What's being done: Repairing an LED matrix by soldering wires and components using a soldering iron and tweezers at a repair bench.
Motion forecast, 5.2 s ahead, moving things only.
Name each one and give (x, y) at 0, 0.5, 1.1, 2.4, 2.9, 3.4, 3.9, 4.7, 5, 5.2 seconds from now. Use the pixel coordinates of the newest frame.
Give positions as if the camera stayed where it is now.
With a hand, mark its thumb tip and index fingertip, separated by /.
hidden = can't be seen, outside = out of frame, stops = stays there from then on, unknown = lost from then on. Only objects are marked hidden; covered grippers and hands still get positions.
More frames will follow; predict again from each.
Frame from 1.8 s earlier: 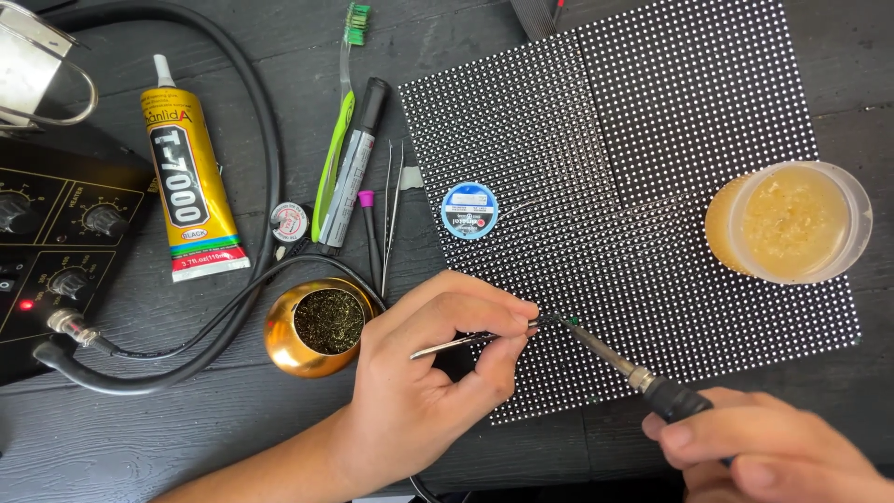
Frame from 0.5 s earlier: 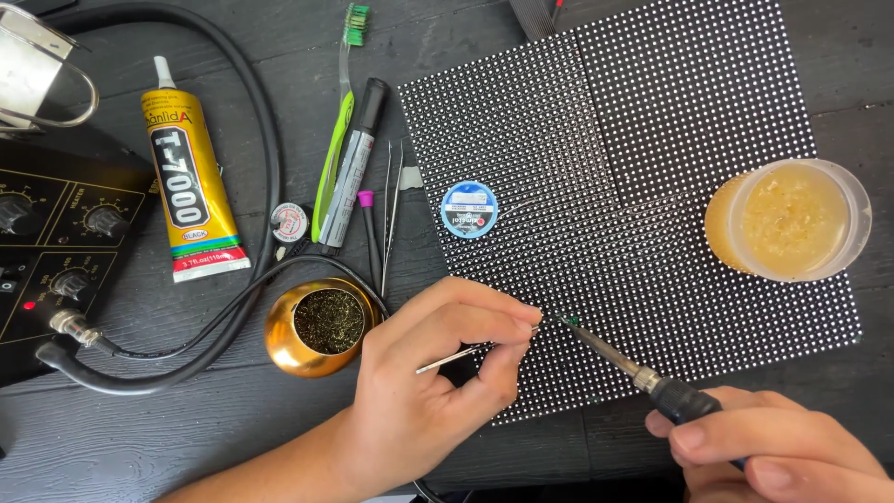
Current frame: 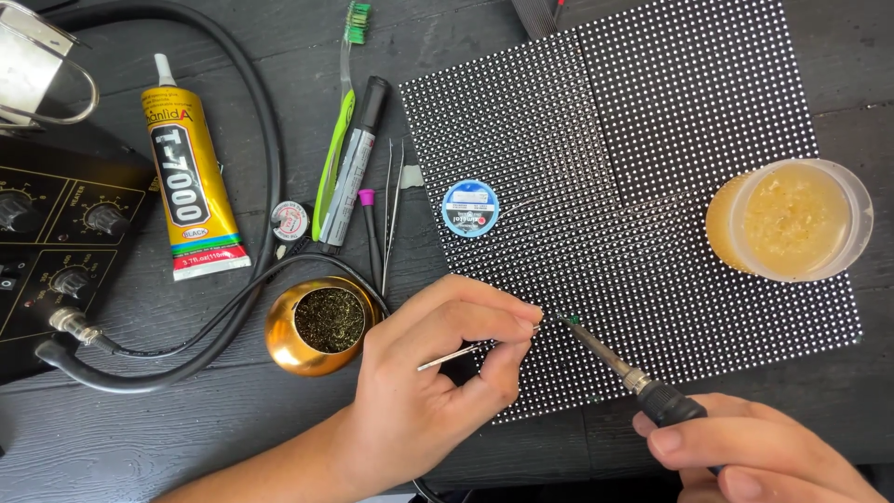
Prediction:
soldering iron with black handle: (657, 397) (658, 397) (669, 395) (716, 412) (716, 402) (724, 404) (718, 406) (734, 389) (721, 402) (735, 388)
black curved-tip tweezers: (472, 348) (473, 342) (449, 380) (548, 353) stops
black LED matrix panel: (616, 201) (616, 201) (616, 201) (645, 211) (653, 208) stops
left hand: (521, 338)/(526, 333) (519, 333)/(522, 331) (502, 366)/(507, 336) (547, 382)/(555, 381) (544, 372)/(554, 375) (546, 376)/(550, 375) (549, 377)/(554, 374) (559, 391)/(557, 373) stops
right hand: outside/(720, 469) outside/(730, 466) (754, 456)/(748, 422) (732, 450)/(802, 492) (778, 482)/(823, 484) outside/(828, 484) (734, 453)/(834, 490) outside/(844, 443) outside/(822, 472) outside/(844, 443)

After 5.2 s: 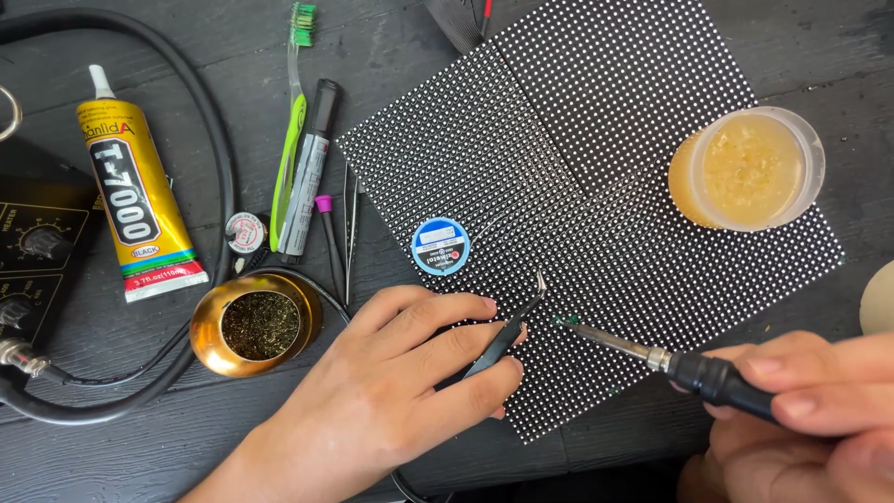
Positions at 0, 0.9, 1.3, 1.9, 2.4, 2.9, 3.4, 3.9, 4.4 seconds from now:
soldering iron with black handle: (691, 370) (688, 376) (698, 362) (685, 384) (685, 386) (676, 395) (685, 386) (686, 385) (697, 365)
right hand: outside/(796, 417) outside/(785, 424) outside/(802, 393) (879, 492)/(782, 436) (884, 495)/(794, 439) (717, 432)/(744, 447) (890, 501)/(800, 437) (891, 493)/(796, 434) (893, 419)/(816, 384)

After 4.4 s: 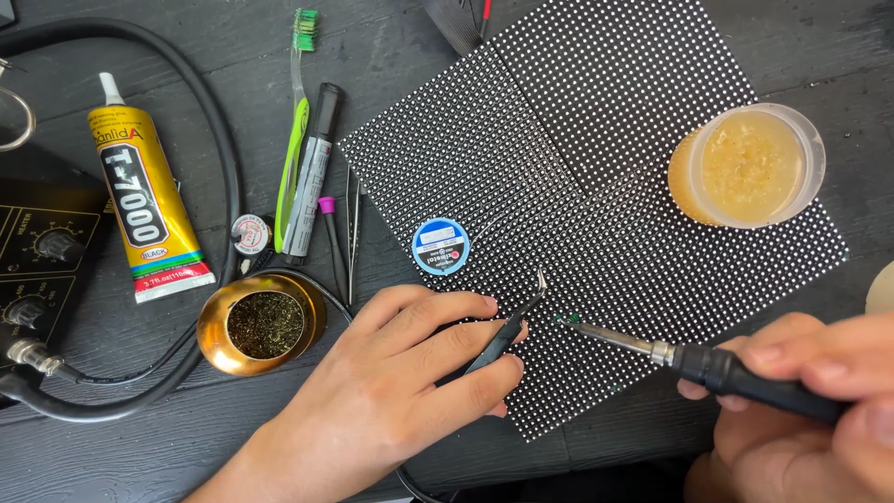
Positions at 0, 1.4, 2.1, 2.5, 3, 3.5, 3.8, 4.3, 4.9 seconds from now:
soldering iron with black handle: (696, 363) (678, 388) (692, 367) (677, 390) (678, 392) (689, 372) (697, 359) (680, 389) (701, 356)
right hand: (891, 417)/(814, 383) outside/(787, 445) (892, 424)/(820, 396) outside/(762, 437) (863, 490)/(723, 410) outside/(809, 410) (888, 402)/(824, 375) (879, 497)/(754, 435) (888, 396)/(830, 371)

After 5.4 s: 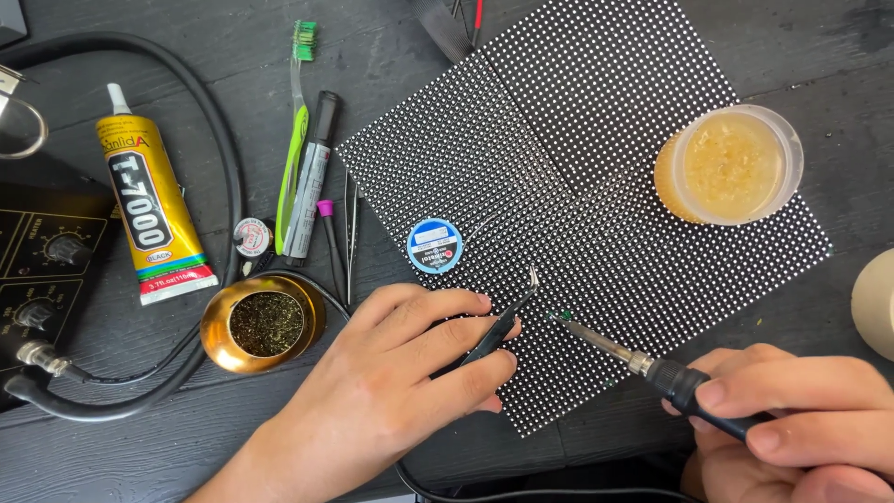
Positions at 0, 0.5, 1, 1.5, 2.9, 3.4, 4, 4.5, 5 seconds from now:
soldering iron with black handle: (668, 377) (660, 369) (677, 387) (688, 356) hidden (695, 357) (659, 363) (668, 375) (669, 340)
black curved-tip tweezers: (493, 337) (485, 336) (473, 330) (468, 327) (460, 331) stops
left hand: (508, 380)/(502, 366) (498, 380)/(491, 365) (460, 345)/(474, 354) (461, 343)/(468, 355) (448, 349)/(460, 359) stops
right hand: (873, 486)/(767, 442) (876, 468)/(764, 438) (680, 451)/(696, 460) (751, 399)/(774, 405) unknown

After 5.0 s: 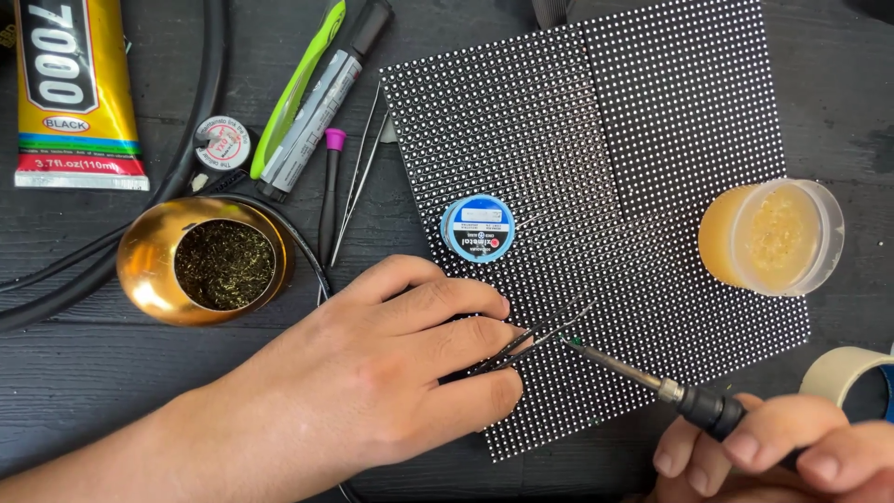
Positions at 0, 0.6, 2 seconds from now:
soldering iron with black handle: (693, 402) hidden (679, 430)

